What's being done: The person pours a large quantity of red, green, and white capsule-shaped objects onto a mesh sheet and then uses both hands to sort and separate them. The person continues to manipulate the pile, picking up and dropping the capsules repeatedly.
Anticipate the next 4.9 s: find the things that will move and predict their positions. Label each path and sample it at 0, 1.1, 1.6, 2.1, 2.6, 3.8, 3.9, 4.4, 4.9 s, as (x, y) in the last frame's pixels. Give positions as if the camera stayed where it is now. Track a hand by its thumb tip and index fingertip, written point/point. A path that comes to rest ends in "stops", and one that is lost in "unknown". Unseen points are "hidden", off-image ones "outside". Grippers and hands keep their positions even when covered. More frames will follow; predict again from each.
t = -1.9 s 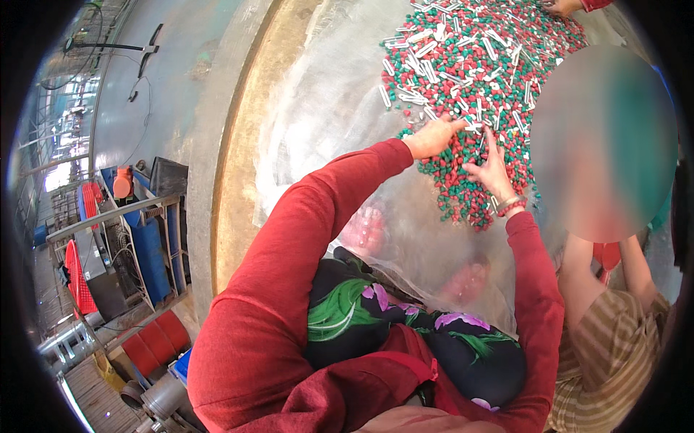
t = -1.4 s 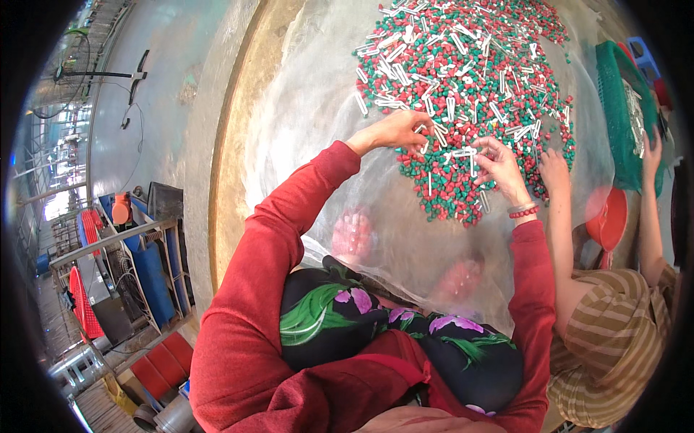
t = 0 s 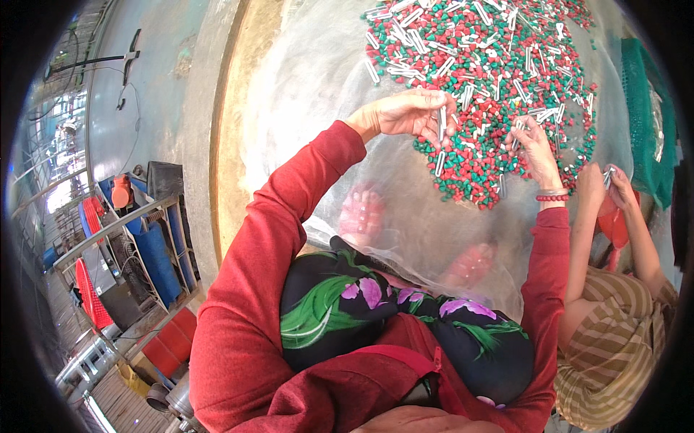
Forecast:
bunch of silver-white clips: (442, 121) (461, 105) (437, 64) (440, 90) (446, 86) (426, 81) (423, 81) (406, 82) (428, 85)
bunch of silver-white clips: (519, 130) (483, 134) (500, 137) (506, 145) (511, 139) (490, 116) (465, 120) (468, 128) (522, 145)
left hand: (446, 96)/(451, 115) (481, 124)/(464, 121) (457, 73)/(449, 74) (463, 69)/(460, 86) (455, 78)/(452, 90) (437, 95)/(430, 86) (426, 107)/(416, 100) (411, 75)/(425, 81) (423, 95)/(418, 91)
right hand: (514, 127)/(512, 126) (474, 144)/(477, 139) (500, 130)/(494, 125) (521, 126)/(515, 137) (515, 122)/(496, 120) (478, 118)/(479, 120) (464, 124)/(472, 118) (469, 133)/(472, 124) (533, 117)/(520, 134)

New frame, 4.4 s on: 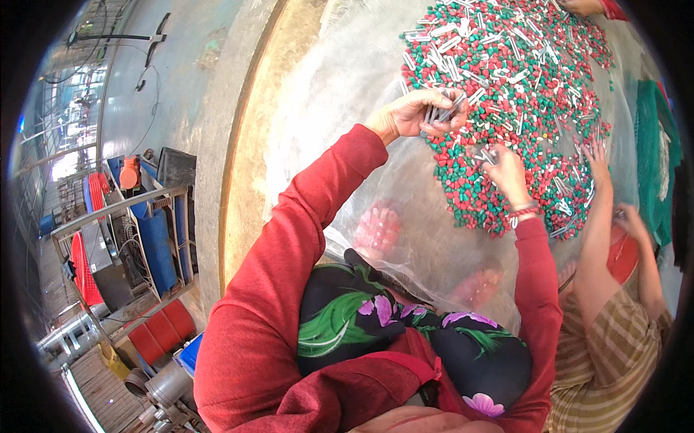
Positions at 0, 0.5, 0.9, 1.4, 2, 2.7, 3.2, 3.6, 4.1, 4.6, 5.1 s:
bunch of silver-white clips: (442, 108) (455, 112) (462, 119) (490, 133) hidden hidden hidden hidden hidden hidden hidden
bunch of silver-white clips: (487, 157) (539, 179) (491, 151) (516, 170) (646, 136) hidden hidden hidden hidden hidden hidden
bunch of silver-white clips: hidden hidden hidden hidden hidden hidden hidden (481, 132) (475, 151) (463, 128) (471, 136)
bunch of silver-white clips: hidden hidden hidden hidden hidden hidden (502, 133) (515, 213) (487, 166) (513, 136) (497, 164)
left hand: (448, 102)/(460, 110) (449, 120)/(444, 116) (463, 129)/(452, 133) (504, 106)/(508, 131) (523, 138)/(537, 125) (432, 105)/(434, 76) (471, 129)/(468, 123) (472, 142)/(473, 126) (473, 166)/(478, 154) (465, 139)/(469, 129) (477, 127)/(483, 129)
right hand: (488, 162)/(492, 153) (552, 153)/(538, 169) (485, 154)/(499, 156) (532, 152)/(517, 146) (663, 162)/(653, 119) (491, 113)/(475, 85) (501, 140)/(497, 123) (517, 218)/(525, 217) (475, 174)/(485, 161) (512, 140)/(516, 124) (506, 146)/(498, 142)

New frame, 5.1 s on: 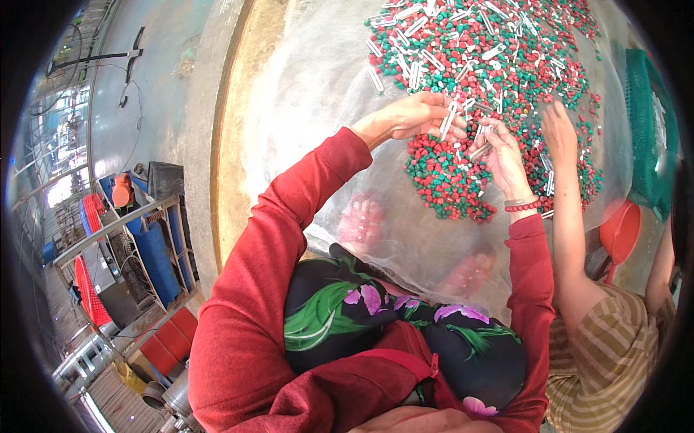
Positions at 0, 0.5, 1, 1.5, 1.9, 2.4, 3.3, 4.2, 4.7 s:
bunch of silver-white clips: (449, 119) hidden hidden hidden (432, 135) (445, 123) hidden hidden (438, 104)
bunch of silver-white clips: (480, 146) (495, 136) (501, 146) (496, 132) (506, 160) (465, 178) (485, 171) (492, 151) (456, 171)
left hand: (454, 109)/(461, 110) (487, 106)/(485, 90) (450, 198)/(461, 189) (430, 151)/(442, 142) (434, 158)/(433, 152) (456, 107)/(450, 120) (434, 138)/(434, 133) (450, 169)/(441, 156) (444, 84)/(452, 104)
right hand: (488, 127)/(480, 123) (488, 124)/(483, 112) (504, 127)/(497, 128) (491, 142)/(492, 144) (513, 151)/(503, 163) (455, 173)/(460, 181) (471, 174)/(481, 184) (479, 152)/(485, 158) (457, 176)/(455, 164)

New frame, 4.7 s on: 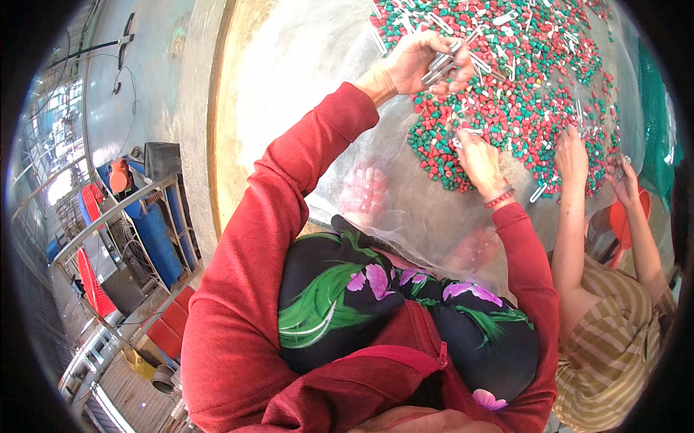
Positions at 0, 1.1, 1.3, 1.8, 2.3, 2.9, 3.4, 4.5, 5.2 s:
bunch of silver-white clips: (442, 65) (458, 103) (468, 99) (465, 104) (462, 108) (462, 86) hidden hidden hidden
bunch of silver-white clips: (461, 139) (481, 135) (484, 134) (546, 125) (533, 137) (516, 120) (537, 122) (516, 137) (512, 139)
left hand: (449, 43)/(458, 65) (459, 105)/(448, 99) (484, 88)/(480, 102) (468, 104)/(457, 89) (465, 116)/(458, 118) (481, 79)/(473, 95) (484, 111)/(483, 94) (432, 40)/(428, 24) (472, 74)/(480, 54)
right hand: (462, 144)/(460, 131) (484, 144)/(485, 126) (483, 139)/(490, 130) (540, 129)/(542, 124) (540, 115)/(527, 112) (509, 117)/(509, 97) (559, 116)/(538, 94) (536, 112)/(516, 111) (504, 128)/(501, 121)

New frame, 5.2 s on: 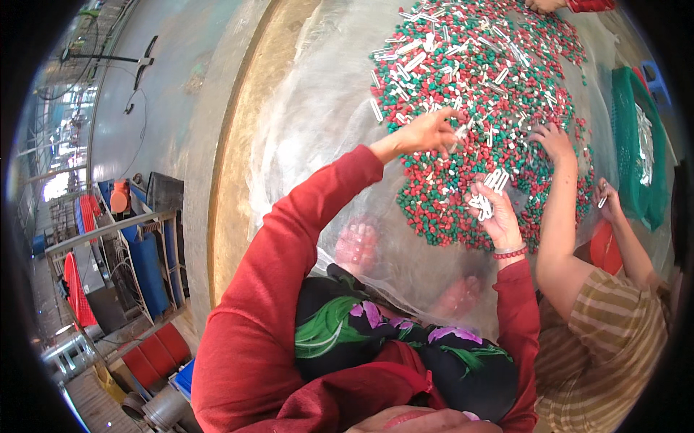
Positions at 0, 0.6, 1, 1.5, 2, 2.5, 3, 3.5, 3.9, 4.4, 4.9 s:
bunch of silver-white clips: (488, 194) (479, 191) (481, 206) (478, 193) (541, 136) hidden hidden hidden hidden hidden hidden
left hand: (454, 139)/(463, 120) (427, 169)/(433, 163) (432, 148)/(422, 129) (447, 154)/(442, 136) (500, 157)/(527, 135) (437, 140)/(454, 131) (424, 171)/(432, 155) (446, 134)/(439, 128) (401, 137)/(399, 118) (421, 130)/(417, 128) (434, 147)/(431, 136)
right hand: (481, 185)/(479, 179) (477, 200)/(477, 198) (482, 201)/(471, 199) (502, 171)/(466, 163) (562, 134)/(551, 119) (582, 108)/(569, 95) (451, 169)/(448, 162) (491, 166)/(495, 139) (473, 179)/(467, 158) (498, 154)/(496, 148) (480, 136)/(487, 120)

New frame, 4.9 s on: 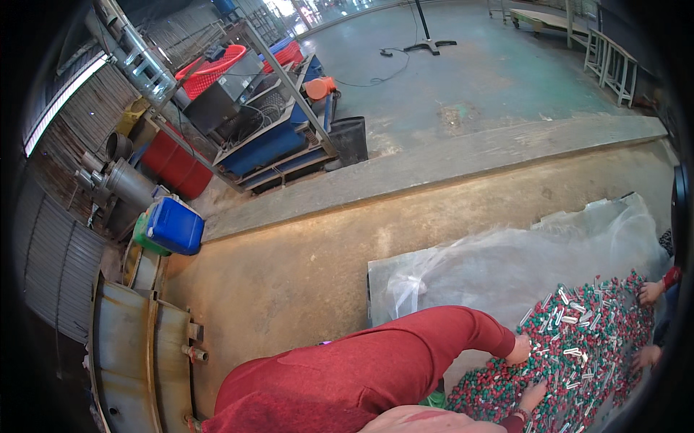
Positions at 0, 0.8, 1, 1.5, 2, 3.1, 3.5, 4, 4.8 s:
bunch of silver-white clips: hidden hidden hidden hidden hidden (528, 401) (518, 398) (517, 418) (525, 393)
left hand: (509, 362)/(515, 354) (516, 382)/(524, 374) (512, 377)/(514, 364) (535, 340)/(537, 343) (500, 351)/(502, 341) (523, 317)/(524, 314) (535, 321)/(530, 319) (531, 369)/(532, 362) (546, 368)/(540, 369)
right hand: (530, 385)/(544, 381) (561, 372)/(564, 370) (539, 366)/(550, 361) (537, 385)/(555, 380) (501, 384)/(516, 387) (536, 406)/(537, 400) (520, 398)/(520, 405) (532, 413)/(527, 407) (541, 398)/(545, 382)

